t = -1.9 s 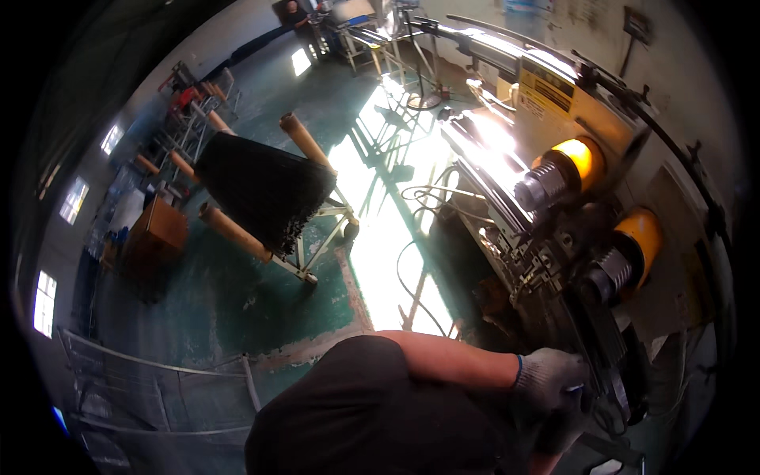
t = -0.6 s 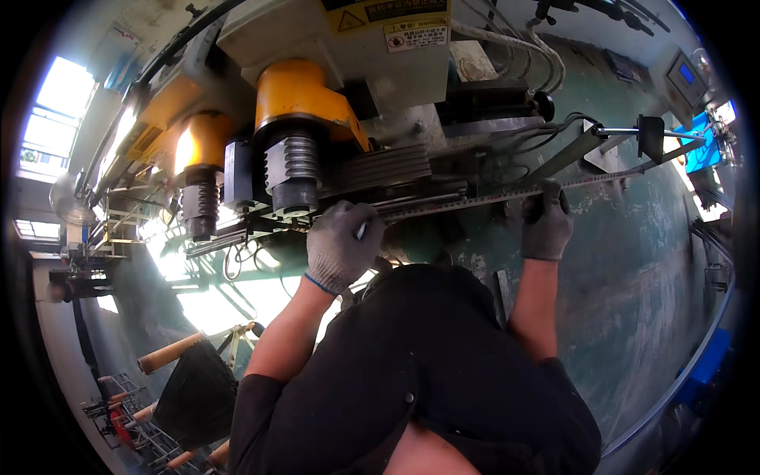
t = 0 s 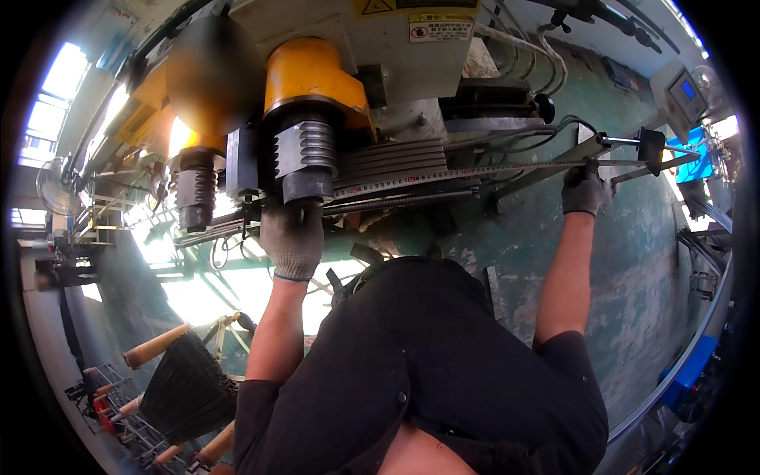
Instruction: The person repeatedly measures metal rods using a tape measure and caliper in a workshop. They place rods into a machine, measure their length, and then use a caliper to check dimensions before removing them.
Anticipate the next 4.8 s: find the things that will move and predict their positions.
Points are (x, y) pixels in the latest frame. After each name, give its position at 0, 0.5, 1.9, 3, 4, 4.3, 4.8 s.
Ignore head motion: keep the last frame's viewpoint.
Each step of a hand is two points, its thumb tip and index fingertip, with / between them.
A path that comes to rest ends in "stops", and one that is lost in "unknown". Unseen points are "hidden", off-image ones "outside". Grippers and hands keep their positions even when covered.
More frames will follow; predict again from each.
green and black tape measure: (300, 215) (306, 215) (312, 212) (379, 209) (385, 154) (403, 158) (403, 158)
left hand: (312, 202)/(303, 205) (319, 202)/(308, 204) (321, 197)/(314, 201) (399, 202)/(384, 190) (393, 145)/(372, 125) (555, 178)/(544, 159) (634, 161)/(629, 143)
right hand: (594, 161)/(584, 156) (593, 159)/(586, 154) (607, 157)/(598, 150) (525, 177)/(512, 175) (569, 262)/(561, 263) (630, 234)/(622, 234) (663, 158)/(663, 153)

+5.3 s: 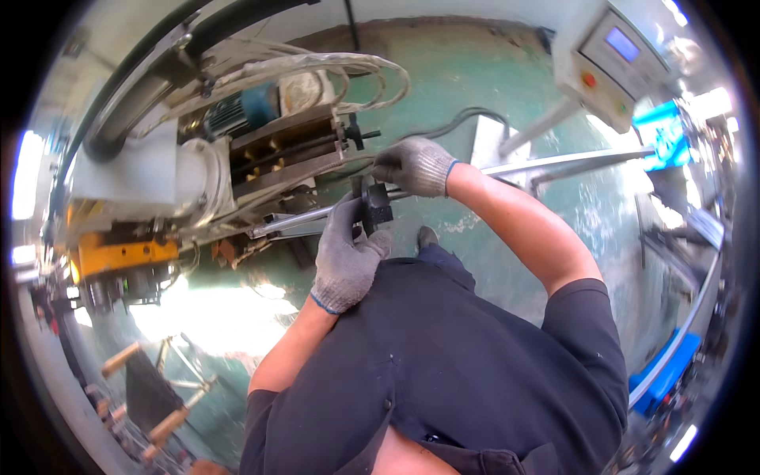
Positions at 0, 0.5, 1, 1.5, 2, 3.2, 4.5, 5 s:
right hand: (378, 175)/(382, 171) (368, 183)/(372, 180) (363, 184)/(372, 182) (363, 172)/(379, 179) (359, 176)/(378, 180) (356, 175)/(378, 181) stops

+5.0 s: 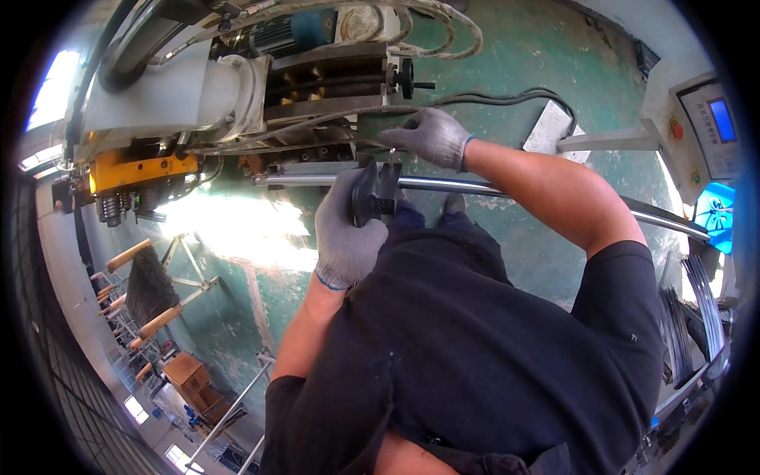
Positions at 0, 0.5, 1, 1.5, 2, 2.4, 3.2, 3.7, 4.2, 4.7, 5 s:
L-shaped hex key: (388, 148) (388, 149) (387, 149) (387, 150) (388, 149) (393, 149) (405, 155) (405, 152) (396, 147) stops
left hand: (371, 220)/(374, 175) (369, 217)/(372, 176) (370, 220)/(370, 175) (370, 218)/(371, 174) (369, 217)/(371, 175) (375, 212)/(377, 175) (379, 210)/(379, 175) (381, 211)/(376, 174) (380, 200)/(378, 172) (382, 198)/(380, 179) (381, 192)/(379, 177)
right hand: (377, 137)/(407, 148) (377, 138)/(406, 148) (375, 139)/(408, 148) (376, 137)/(406, 144) (374, 136)/(408, 148) (406, 142)/(422, 150) (435, 176)/(428, 154) (432, 163)/(433, 154) (398, 152)/(385, 144) (403, 155)/(387, 143) (404, 152)/(395, 138)

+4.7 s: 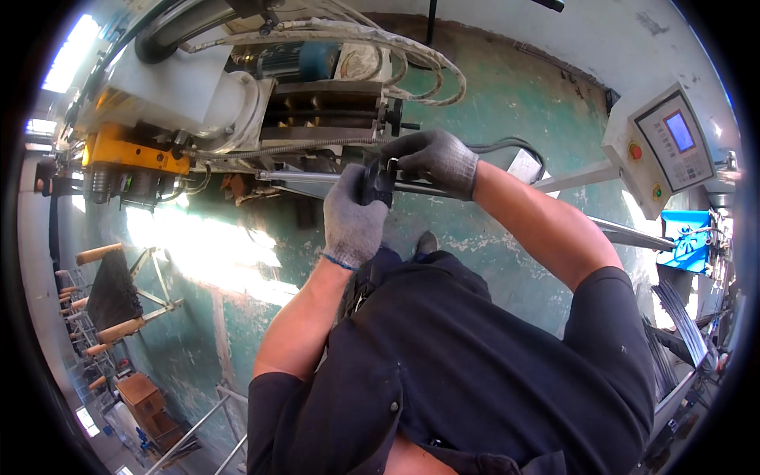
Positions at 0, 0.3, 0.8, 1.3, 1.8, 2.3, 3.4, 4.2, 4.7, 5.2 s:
green and black tape measure: hidden hidden (123, 185) (123, 185) (123, 185) (126, 198) (131, 227) (125, 217) (128, 206) (128, 201)
black metal stop block: (378, 183) (374, 186) (363, 199) stops
left hand: (378, 199)/(377, 182) (377, 194)/(376, 180) (302, 244)/(296, 229) (213, 280)/(209, 274) (152, 247)/(141, 238) (135, 211)/(123, 186) (137, 235)/(139, 222) (132, 213)/(131, 210) (129, 206)/(127, 200) (127, 195)/(124, 192)
right hand: (397, 166)/(383, 156) (398, 163)/(390, 154) (375, 163)/(370, 147) (188, 229)/(182, 212) (130, 195)/(123, 175) (126, 209)/(127, 191) (297, 311)/(303, 302) (166, 218)/(171, 211) (207, 191)/(212, 185) (219, 184)/(225, 176)

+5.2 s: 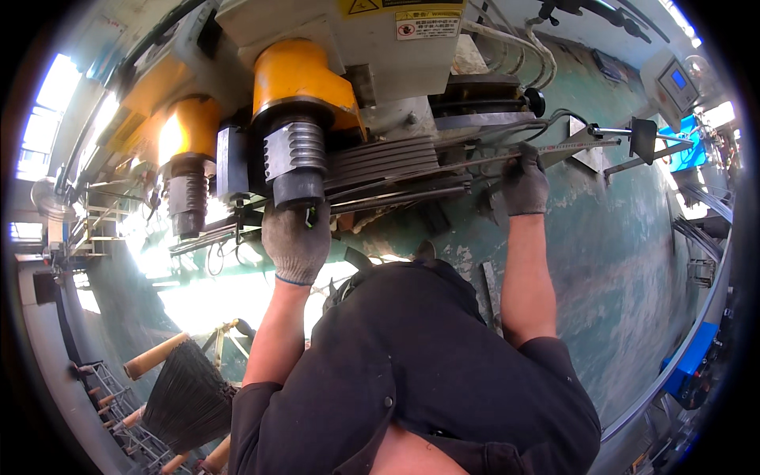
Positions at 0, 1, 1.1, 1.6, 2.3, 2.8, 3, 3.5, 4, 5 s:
left hand: (320, 202)/(309, 197) (329, 197)/(314, 191) (328, 197)/(312, 191) (328, 195)/(314, 188) (328, 197)/(315, 190) (322, 196)/(310, 186) (321, 193)/(312, 181) (324, 197)/(309, 185) (328, 197)/(311, 190) (328, 198)/(315, 192)
right hand: (533, 147)/(522, 143) (567, 144)/(558, 139) (572, 142)/(563, 138) (577, 144)/(568, 139) (577, 147)/(567, 142) (565, 144)/(562, 144) (566, 143)/(559, 142) (571, 147)/(564, 144) (580, 150)/(571, 146) (584, 154)/(576, 151)

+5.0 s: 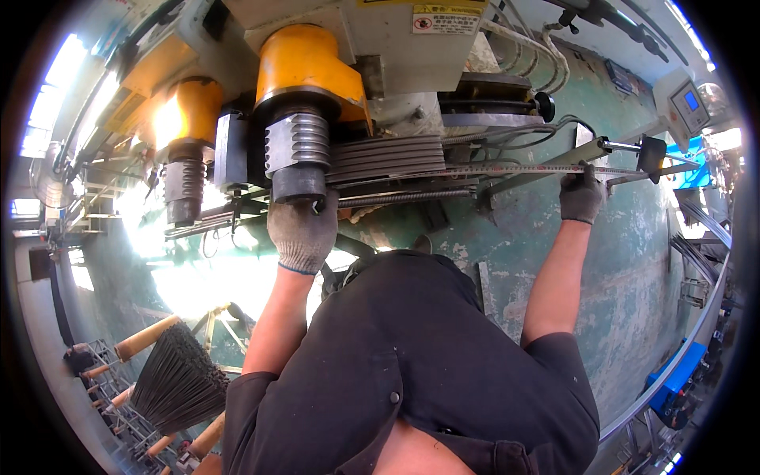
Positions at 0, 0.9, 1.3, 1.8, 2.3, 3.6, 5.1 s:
left hand: (328, 191)/(316, 184) (329, 192)/(313, 184) (323, 189)/(303, 172) (326, 190)/(308, 179) (331, 190)/(317, 185) stops

